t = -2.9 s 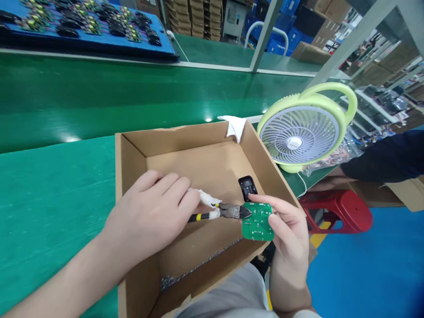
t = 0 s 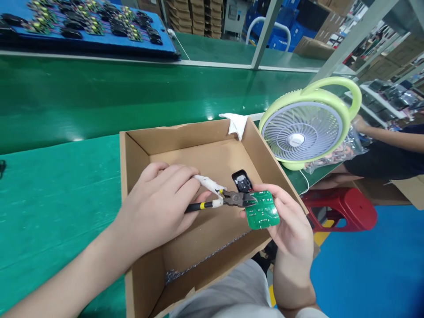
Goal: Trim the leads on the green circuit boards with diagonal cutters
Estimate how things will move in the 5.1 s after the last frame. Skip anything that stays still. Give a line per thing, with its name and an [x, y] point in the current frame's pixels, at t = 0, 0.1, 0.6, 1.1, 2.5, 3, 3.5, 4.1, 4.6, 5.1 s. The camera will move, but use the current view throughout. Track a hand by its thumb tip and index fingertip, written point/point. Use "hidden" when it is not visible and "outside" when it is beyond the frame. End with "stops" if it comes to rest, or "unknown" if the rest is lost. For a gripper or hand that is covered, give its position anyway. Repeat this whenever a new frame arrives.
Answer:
diagonal cutters with taped handles: [215, 195] [215, 194] [142, 138] [132, 142] [187, 191] [194, 193] [200, 191] [206, 190] [198, 187] [204, 182]
green circuit board with wired black cover: [261, 209] [261, 208] [263, 205] [267, 203] hidden hidden hidden hidden hidden hidden
left hand: [203, 191]/[200, 191] [201, 193]/[199, 193] [125, 134]/[150, 177] [119, 139]/[141, 174] [176, 150]/[212, 206] [181, 151]/[213, 194] [180, 152]/[213, 181] [172, 149]/[216, 190] [177, 152]/[203, 183] [179, 152]/[219, 192]
right hand: [273, 194]/[256, 187] [273, 195]/[256, 188] [275, 196]/[262, 187] [277, 196]/[266, 186] [157, 194]/[161, 191] [164, 193]/[173, 203] [176, 190]/[171, 203] [180, 189]/[170, 196] [169, 189]/[168, 205] [176, 189]/[176, 202]

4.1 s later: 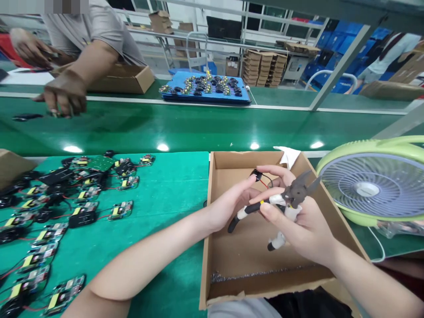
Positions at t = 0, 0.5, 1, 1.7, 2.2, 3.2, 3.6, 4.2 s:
diagonal cutters with taped handles: [277, 209] [272, 205] [276, 203] [273, 205] [273, 204] [271, 200] [275, 203] [270, 200]
left hand: [261, 173]/[279, 213] [266, 177]/[271, 203] [262, 176]/[282, 215] [265, 179]/[273, 211] [264, 178]/[284, 210] [264, 178]/[286, 197] [256, 174]/[280, 213] [262, 177]/[283, 194]
right hand: [260, 202]/[249, 205] [254, 200]/[246, 211] [258, 201]/[252, 211] [252, 204]/[250, 212] [253, 201]/[250, 209] [250, 199]/[248, 201] [255, 200]/[252, 210] [250, 198]/[248, 201]

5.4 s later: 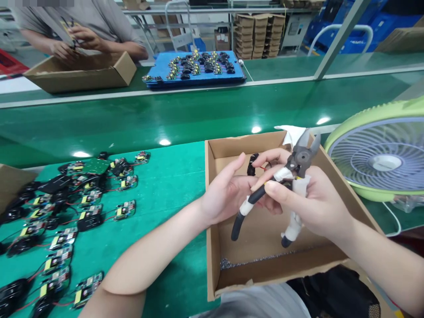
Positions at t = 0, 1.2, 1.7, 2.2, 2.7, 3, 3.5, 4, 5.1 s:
diagonal cutters with taped handles: [282, 185] [269, 186] [270, 184] [269, 185] [261, 182] [267, 183] [260, 179] [275, 185] [263, 182]
left hand: [248, 148]/[273, 211] [255, 155]/[284, 172] [252, 153]/[288, 181] [253, 153]/[281, 196] [253, 154]/[282, 159] [248, 152]/[285, 183] [252, 157]/[278, 152] [249, 157]/[265, 214] [238, 158]/[288, 180]
right hand: [260, 181]/[262, 190] [247, 180]/[251, 186] [243, 183]/[252, 178] [249, 177]/[253, 181] [236, 179]/[246, 181] [240, 182]/[247, 187] [231, 177]/[248, 184] [245, 187]/[265, 203] [234, 181]/[244, 184]

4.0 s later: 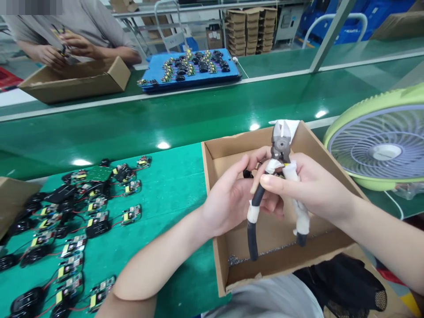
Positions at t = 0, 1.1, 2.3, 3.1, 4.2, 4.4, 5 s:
diagonal cutters with taped handles: [278, 181] [266, 179] [320, 200] [297, 198] [292, 195] [294, 201] [296, 211]
green circuit board with wired black cover: hidden hidden hidden [291, 191] [311, 207] [311, 208] [318, 214]
left hand: [250, 154]/[269, 209] [239, 157]/[291, 175] [269, 188]/[329, 224] [297, 215]/[305, 226] [333, 245]/[304, 216] [331, 242]/[306, 219] [320, 257]/[309, 236]
right hand: [249, 185]/[269, 199] [238, 180]/[248, 182] [323, 181]/[296, 191] [304, 177]/[279, 184] [298, 193]/[288, 194] [290, 194]/[287, 199] [297, 196]/[284, 195]

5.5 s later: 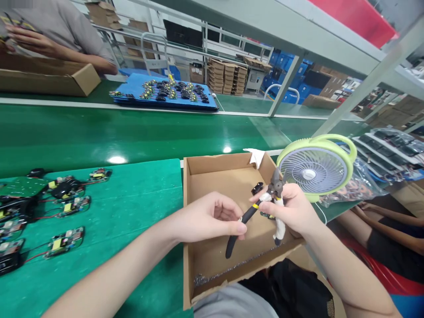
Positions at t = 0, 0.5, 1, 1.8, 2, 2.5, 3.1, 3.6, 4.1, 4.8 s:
diagonal cutters with taped handles: [266, 205] [268, 208] [269, 206] [275, 207] [277, 206] [287, 207] [283, 208] [285, 209] [259, 214] [255, 219]
green circuit board with wired black cover: [268, 211] [270, 213] [271, 214] [276, 215] [277, 215] [284, 215] [277, 216] [278, 215] hidden hidden
left hand: [256, 232]/[247, 236] [265, 226]/[251, 243] [268, 233]/[251, 246] [270, 228]/[255, 248] [269, 229]/[255, 249] [260, 213]/[268, 247] [272, 242]/[256, 256] [252, 214]/[255, 220] [265, 231]/[259, 221] unknown
right hand: [252, 209]/[257, 209] [259, 197]/[256, 201] [263, 201]/[260, 201] [269, 199]/[265, 200] [272, 200]/[267, 199] [283, 201]/[275, 200] [278, 206]/[270, 203] [277, 205]/[271, 201] [246, 211]/[242, 209] [237, 228]/[247, 224]

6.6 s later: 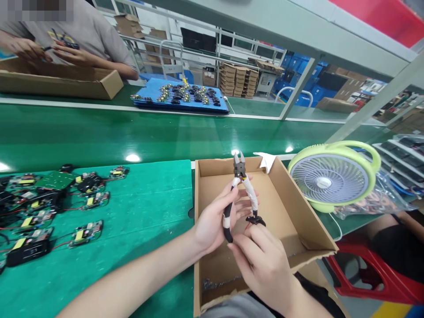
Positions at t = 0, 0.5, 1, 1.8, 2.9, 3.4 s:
diagonal cutters with taped handles: [239, 190] [236, 190] [220, 174] [244, 197] [237, 195] [245, 204]
green circuit board with wired black cover: hidden [255, 253] [301, 224] [289, 216] [265, 215] [274, 234]
left hand: [244, 184]/[251, 179] [240, 182]/[244, 173] [228, 167]/[232, 171] [258, 212]/[246, 217] [265, 213]/[252, 210] [273, 227]/[270, 220]
right hand: [235, 241]/[232, 243] [244, 246]/[238, 242] [299, 209]/[291, 198] [286, 222]/[287, 221] [290, 232]/[280, 227] [290, 234]/[272, 209]

